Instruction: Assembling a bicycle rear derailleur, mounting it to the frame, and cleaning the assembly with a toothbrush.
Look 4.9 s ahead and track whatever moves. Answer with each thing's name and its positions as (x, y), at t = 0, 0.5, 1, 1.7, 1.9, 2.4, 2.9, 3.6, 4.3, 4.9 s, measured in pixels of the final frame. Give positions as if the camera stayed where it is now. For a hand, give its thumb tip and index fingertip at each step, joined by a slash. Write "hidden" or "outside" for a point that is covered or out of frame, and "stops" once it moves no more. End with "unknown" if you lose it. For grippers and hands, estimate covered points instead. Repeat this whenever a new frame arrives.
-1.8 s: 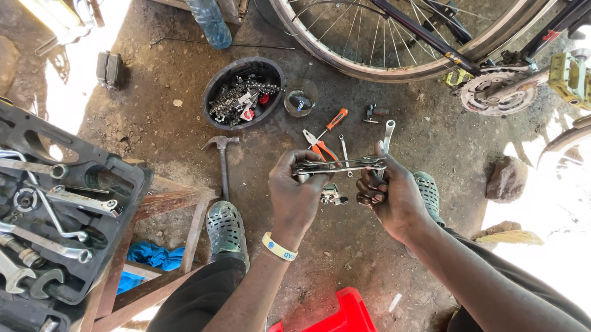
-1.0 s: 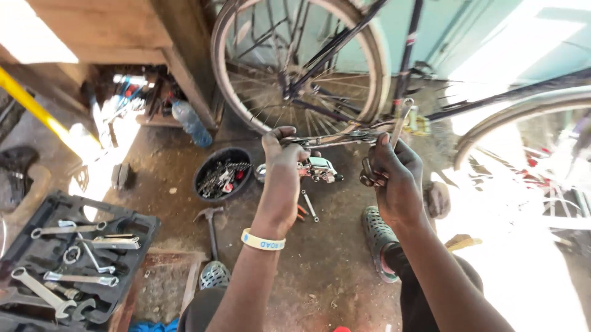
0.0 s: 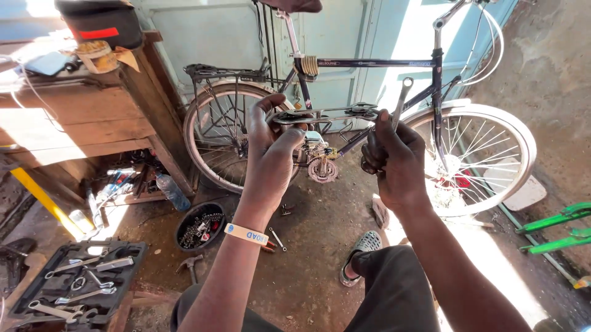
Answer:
silver rear derailleur: (319, 122) (326, 136) (324, 148) (321, 154) (321, 156) (322, 160) (320, 162) (316, 167) (312, 172) (311, 178)
small silver ring wrench: (400, 106) (425, 119) (425, 128) (418, 135) (416, 136) (416, 138) (409, 142) (398, 148) (390, 153) (385, 159)
left hand: (300, 132)/(287, 97) (305, 146)/(284, 106) (310, 163)/(286, 123) (307, 167)/(285, 130) (305, 170)/(283, 131) (300, 171)/(281, 135) (298, 174)/(283, 136) (299, 175)/(284, 141) (295, 179)/(281, 148) (293, 186)/(280, 156)
right hand: (382, 112)/(378, 142) (406, 128)/(394, 164) (403, 138)/(391, 168) (397, 146)/(386, 172) (395, 146)/(386, 176) (394, 150)/(385, 178) (386, 153)/(373, 168) (376, 154)/(370, 176) (371, 159)/(366, 179) (366, 165)/(365, 185)

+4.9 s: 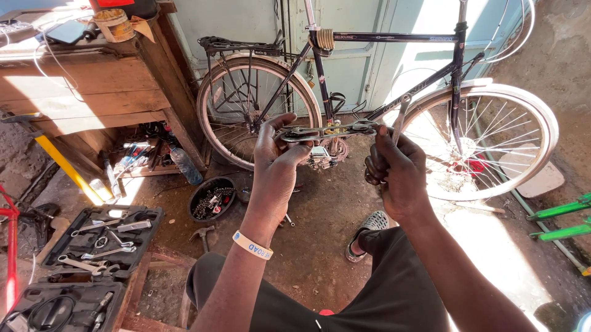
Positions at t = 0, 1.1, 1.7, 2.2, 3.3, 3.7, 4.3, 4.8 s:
silver rear derailleur: (323, 139) (351, 60) (373, 39) (357, 58) (336, 95) (288, 140) (279, 139) (284, 137)
small silver ring wrench: (399, 122) (456, 55) (492, 39) (464, 56) (389, 87) (321, 130) (309, 134) (310, 131)
left hand: (305, 146)/(294, 117) (332, 71)/(314, 31) (356, 54)/(332, 11) (339, 70)/(317, 37) (325, 100)/(314, 87) (277, 138)/(274, 136) (268, 141)/(262, 129) (275, 140)/(269, 131)
right hand: (379, 127)/(377, 148) (434, 49)/(416, 93) (469, 30)/(427, 46) (435, 52)/(406, 65) (375, 84)/(364, 102) (312, 131)/(307, 140) (303, 140)/(298, 138) (306, 133)/(308, 146)

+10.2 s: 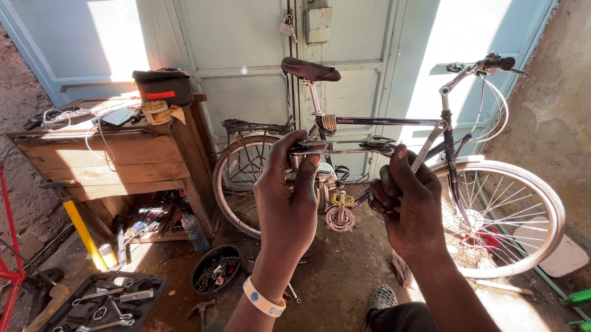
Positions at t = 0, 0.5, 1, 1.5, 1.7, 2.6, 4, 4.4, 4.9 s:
silver rear derailleur: (332, 151) (331, 156) (314, 180) (294, 230) (274, 225) (221, 232) (265, 211) (260, 216) (265, 215)
small silver ring wrench: (423, 151) (408, 153) (358, 169) (320, 221) (305, 217) (279, 280) (280, 303) stops
left hand: (313, 160)/(306, 135) (312, 160)/(305, 141) (301, 179)/(298, 170) (294, 232)/(289, 227) (273, 229)/(267, 225) (224, 234)/(215, 235) (267, 214)/(266, 210) (262, 218)/(261, 215) (269, 218)/(266, 215)
right hand: (397, 147)/(392, 170) (384, 152)/(378, 170) (349, 169)/(343, 182) (316, 224)/(315, 231) (303, 219)/(302, 228) (284, 282)/(287, 286) (299, 254)/(298, 250) (295, 261)/(296, 256) (279, 295)/(282, 293)

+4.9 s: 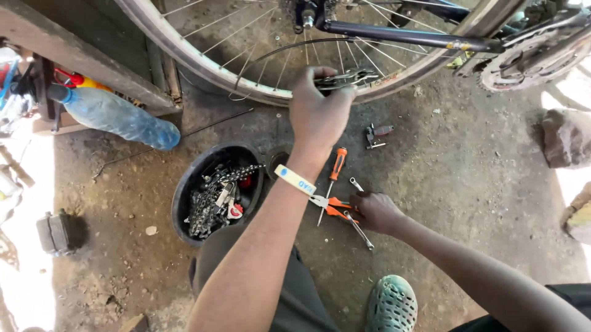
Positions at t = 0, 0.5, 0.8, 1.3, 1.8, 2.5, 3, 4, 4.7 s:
silver rear derailleur: (340, 81) (333, 78) (338, 83) (309, 86) (339, 109) (326, 135) (348, 140) (313, 151) (384, 116)
left hand: (358, 93)/(340, 79) (354, 91)/(335, 79) (353, 97)/(336, 82) (327, 98)/(306, 79) (334, 139)/(329, 94) (335, 173)/(324, 123) (324, 180)/(310, 129) (325, 175)/(302, 151) (331, 91)/(367, 88)
right hand: (352, 215)/(355, 209) (353, 204)/(356, 200) (359, 181)/(362, 170) (341, 127)/(338, 118) (365, 92)/(344, 97) (339, 116)/(323, 122) (356, 105)/(341, 117) (347, 188)/(304, 156) (485, 67)/(463, 53)

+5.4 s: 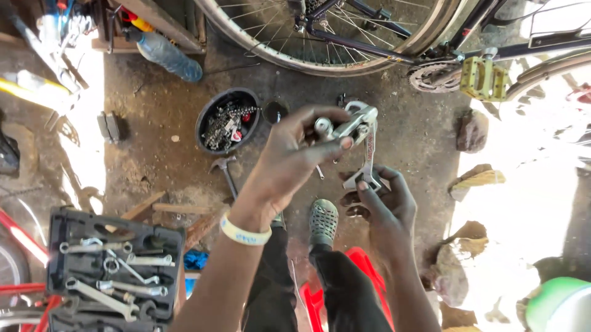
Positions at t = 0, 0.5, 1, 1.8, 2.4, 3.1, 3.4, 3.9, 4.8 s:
silver rear derailleur: (358, 134) (315, 189) (178, 322) outside outside (263, 195) (291, 164) (246, 95) (240, 51)
folding hex key multi-tool: (151, 261) (151, 261) (151, 261) (147, 260) (236, 287) (339, 214) (359, 190) (304, 139) (306, 100)
left hand: (355, 152)/(350, 119) (280, 196)/(290, 168) outside outside outside (298, 218)/(294, 197) (332, 189)/(313, 181) (278, 109)/(265, 101) (259, 61)/(251, 51)
right hand: (363, 185)/(367, 170) (321, 249)/(323, 227) outside/(233, 301) (137, 270)/(133, 270) (201, 309)/(211, 292) (338, 230)/(326, 210) (355, 193)/(349, 187) (292, 131)/(295, 118) (294, 89)/(303, 74)

